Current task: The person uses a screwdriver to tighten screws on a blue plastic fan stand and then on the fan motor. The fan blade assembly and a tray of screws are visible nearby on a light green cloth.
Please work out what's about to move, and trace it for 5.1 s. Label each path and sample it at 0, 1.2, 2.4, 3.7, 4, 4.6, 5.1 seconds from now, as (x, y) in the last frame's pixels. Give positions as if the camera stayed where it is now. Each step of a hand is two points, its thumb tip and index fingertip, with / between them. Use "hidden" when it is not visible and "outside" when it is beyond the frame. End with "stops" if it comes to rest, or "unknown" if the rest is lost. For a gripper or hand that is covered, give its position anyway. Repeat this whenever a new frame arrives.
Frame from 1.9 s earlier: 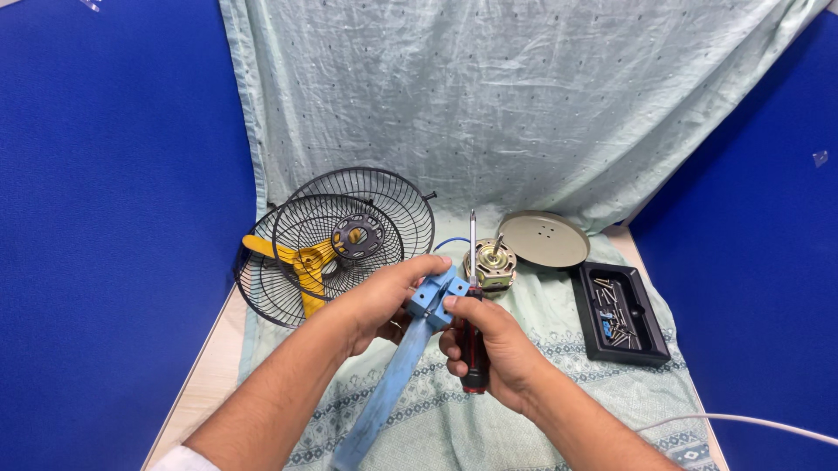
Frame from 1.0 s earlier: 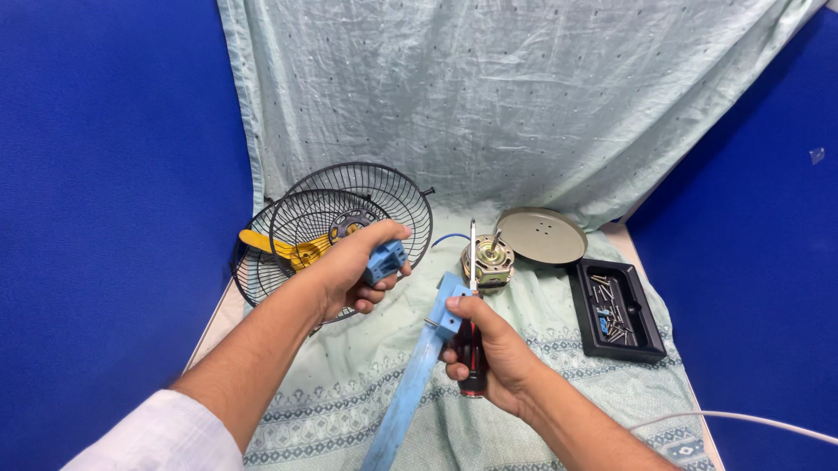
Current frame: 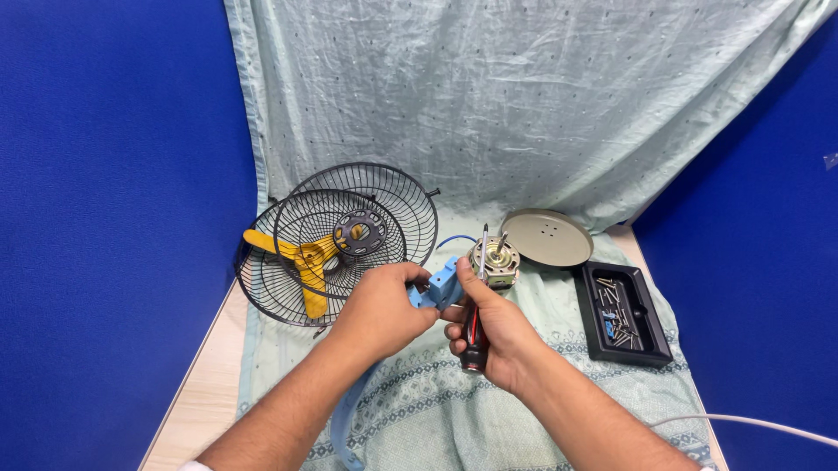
screwdriver with red and black handle: (478, 304) (502, 317) (500, 374) (507, 262) (516, 253) (510, 333) (498, 354)
curved blue plastic fan stand: (439, 290) (381, 237) (446, 255) (442, 302) (438, 292) (444, 272) (428, 291)
small blue plastic block: (416, 296) (344, 279) hidden hidden (399, 315) (399, 315) hidden
metal fan motor: (494, 263) (494, 263) (494, 263) (493, 265) (500, 260) (472, 292) (416, 330)
left hand: (430, 309)/(427, 279) (374, 260)/(374, 254) (444, 278)/(441, 281) (455, 319)/(456, 302) (464, 311)/(454, 295) (492, 310)/(450, 272) (414, 340)/(388, 301)
right hand: (466, 261)/(455, 300) (476, 314)/(477, 325) (506, 381)/(503, 373) (482, 287)/(524, 241) (493, 277)/(520, 251) (493, 314)/(483, 330) (482, 375)/(494, 360)

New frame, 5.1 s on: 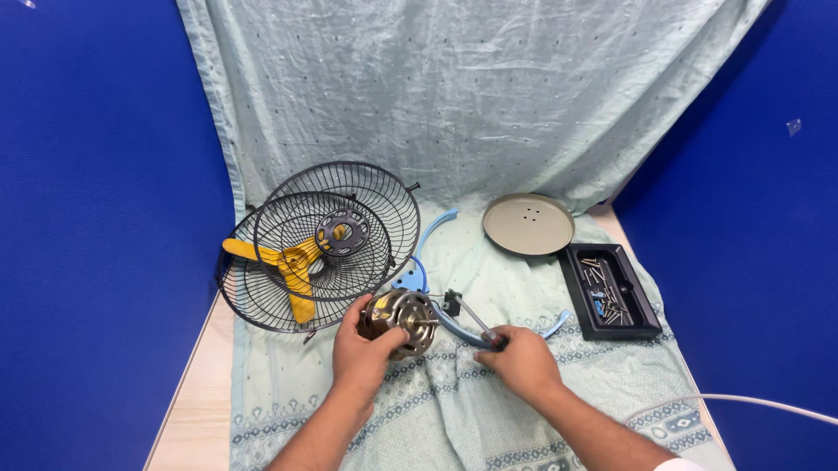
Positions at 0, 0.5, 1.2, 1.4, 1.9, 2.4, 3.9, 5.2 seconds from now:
screwdriver with red and black handle: (490, 335) (531, 293) (490, 324) (487, 333) (478, 337) (477, 328) (474, 341) (485, 323)
curved blue plastic fan stand: (415, 280) (436, 276) (436, 264) stops
metal fan motor: (402, 323) (412, 323) (425, 303) (420, 303) (423, 300) (423, 298) (421, 298) (441, 284)
left hand: (403, 332)/(375, 296) (414, 341)/(384, 289) (423, 327)/(398, 275) (423, 326)/(392, 284) (424, 320)/(403, 275) (425, 321)/(404, 274) (426, 324)/(405, 273) (440, 312)/(416, 269)
right hand: (476, 358)/(487, 341) (526, 306)/(530, 299) (509, 341)/(493, 324) (498, 349)/(487, 344) (492, 351)/(477, 340) (486, 348)/(483, 327) (504, 345)/(484, 370) (513, 326)/(498, 351)

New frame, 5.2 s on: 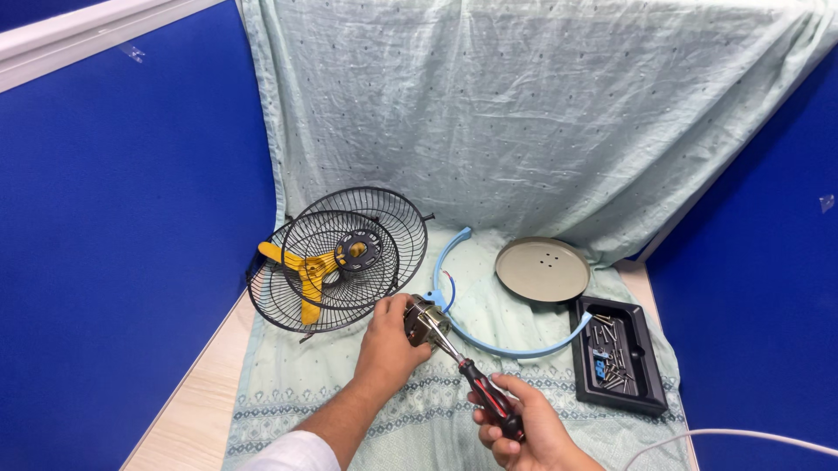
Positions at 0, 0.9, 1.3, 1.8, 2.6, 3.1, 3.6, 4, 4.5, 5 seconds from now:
screwdriver with red and black handle: (470, 370) (469, 365) (471, 366) (473, 367) (471, 370) (468, 366) (469, 350) (476, 318) (468, 342) (462, 349)
metal fan motor: (424, 322) (425, 322) (427, 324) (427, 324) (426, 324) (423, 320) (424, 314) (427, 295) (422, 303) (419, 304)
left hand: (426, 349)/(411, 304) (426, 349)/(410, 302) (429, 351)/(416, 300) (428, 349)/(416, 303) (429, 351)/(410, 303) (427, 350)/(410, 297) (427, 333)/(412, 293) (429, 309)/(411, 270) (423, 327)/(408, 284) (421, 330)/(401, 283)
right hand: (497, 380)/(477, 402) (498, 379)/(479, 393) (506, 369)/(491, 393) (490, 382)/(485, 376) (503, 376)/(475, 395) (501, 371)/(487, 395) (495, 361)/(488, 375) (505, 317)/(501, 334) (491, 351)/(476, 367) (495, 357)/(467, 373)

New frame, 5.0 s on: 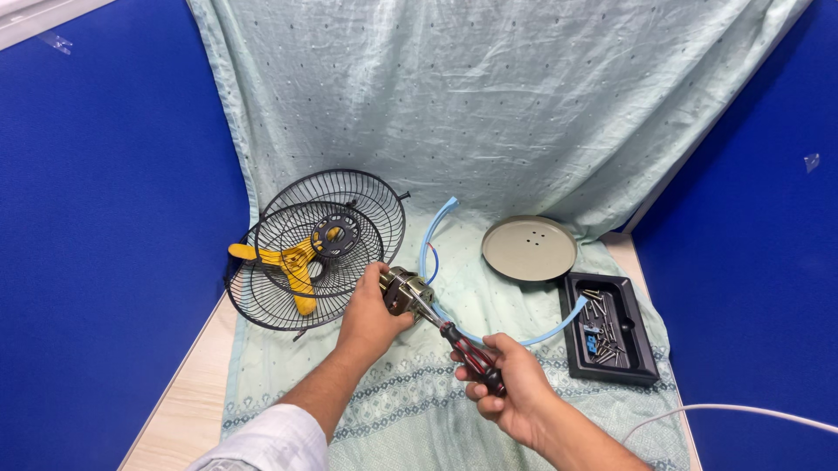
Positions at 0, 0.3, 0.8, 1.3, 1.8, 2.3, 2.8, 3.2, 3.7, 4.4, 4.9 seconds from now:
left hand: (410, 318)/(386, 271) (407, 321)/(392, 275) (412, 331)/(400, 288) (413, 327)/(400, 288) (413, 329)/(394, 285) (414, 329)/(393, 281) (414, 330)/(399, 277) (411, 328)/(397, 285) (413, 329)/(395, 287) (412, 327)/(395, 284) (409, 330)/(387, 280)
right hand: (486, 340)/(458, 357) (466, 354)/(464, 340) (484, 359)/(480, 366) (484, 354)/(472, 367) (493, 347)/(474, 361) (496, 339)/(478, 361) (480, 344)/(482, 353) (482, 354)/(474, 347) (492, 346)/(481, 359) (486, 349)/(478, 361) (495, 335)/(484, 360)

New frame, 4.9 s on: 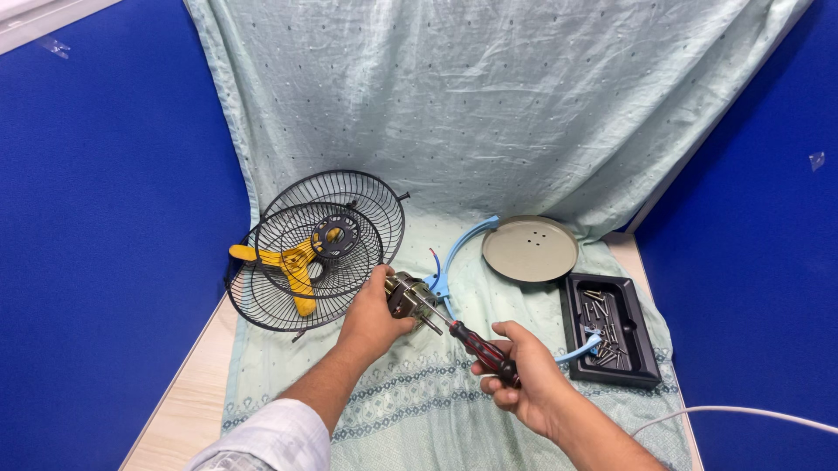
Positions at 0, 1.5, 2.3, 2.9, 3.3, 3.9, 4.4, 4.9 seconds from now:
screwdriver with red and black handle: (460, 331) (460, 334) (461, 331) (460, 330) (463, 328) (471, 321) (449, 277) (429, 282)
right hand: (498, 332)/(486, 357) (490, 342)/(478, 356) (475, 349)/(471, 342) (483, 344)/(475, 340) (480, 346)/(476, 343) (496, 334)/(482, 352) (430, 300)/(435, 300) (417, 305)/(421, 305)

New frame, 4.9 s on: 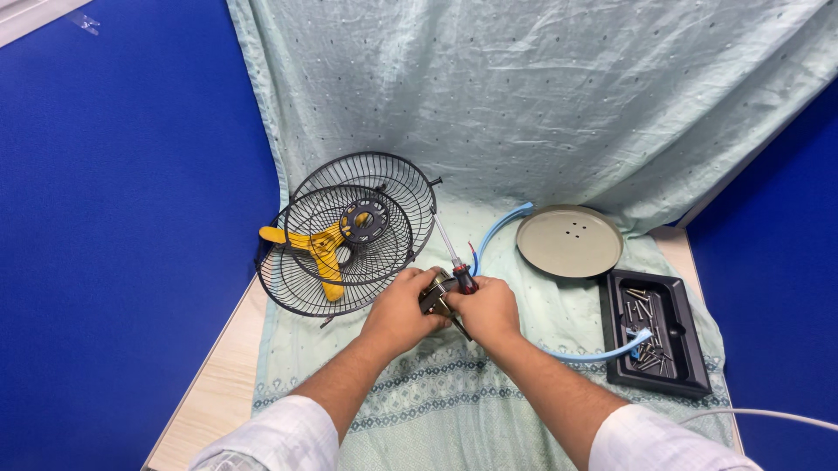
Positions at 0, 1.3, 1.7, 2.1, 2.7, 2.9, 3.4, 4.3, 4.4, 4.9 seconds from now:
screwdriver with red and black handle: (462, 273) (589, 312) (554, 318) (540, 321) (513, 337) (508, 349) (544, 304) (525, 340) (525, 339) (528, 312)
long metal screw: hidden (560, 313) (527, 327) (517, 317) (530, 300) (526, 303) (565, 352) (646, 294) (641, 292) hidden
left hand: (448, 326)/(436, 269) (483, 285)/(478, 275) (531, 317)/(526, 313) (508, 310)/(513, 301) (525, 299)/(533, 293) (523, 297)/(531, 293) (567, 358)/(571, 346) (573, 316)/(571, 316) (569, 315)/(569, 316) (540, 285)/(549, 273)
right hand: (449, 297)/(454, 297) (564, 322)/(573, 330) (531, 328)/(537, 339) (550, 328)/(530, 343) (515, 349)/(507, 346) (526, 337)/(525, 352) (567, 327)/(547, 325) (652, 291)/(652, 297) (645, 292)/(648, 295) (523, 326)/(520, 328)

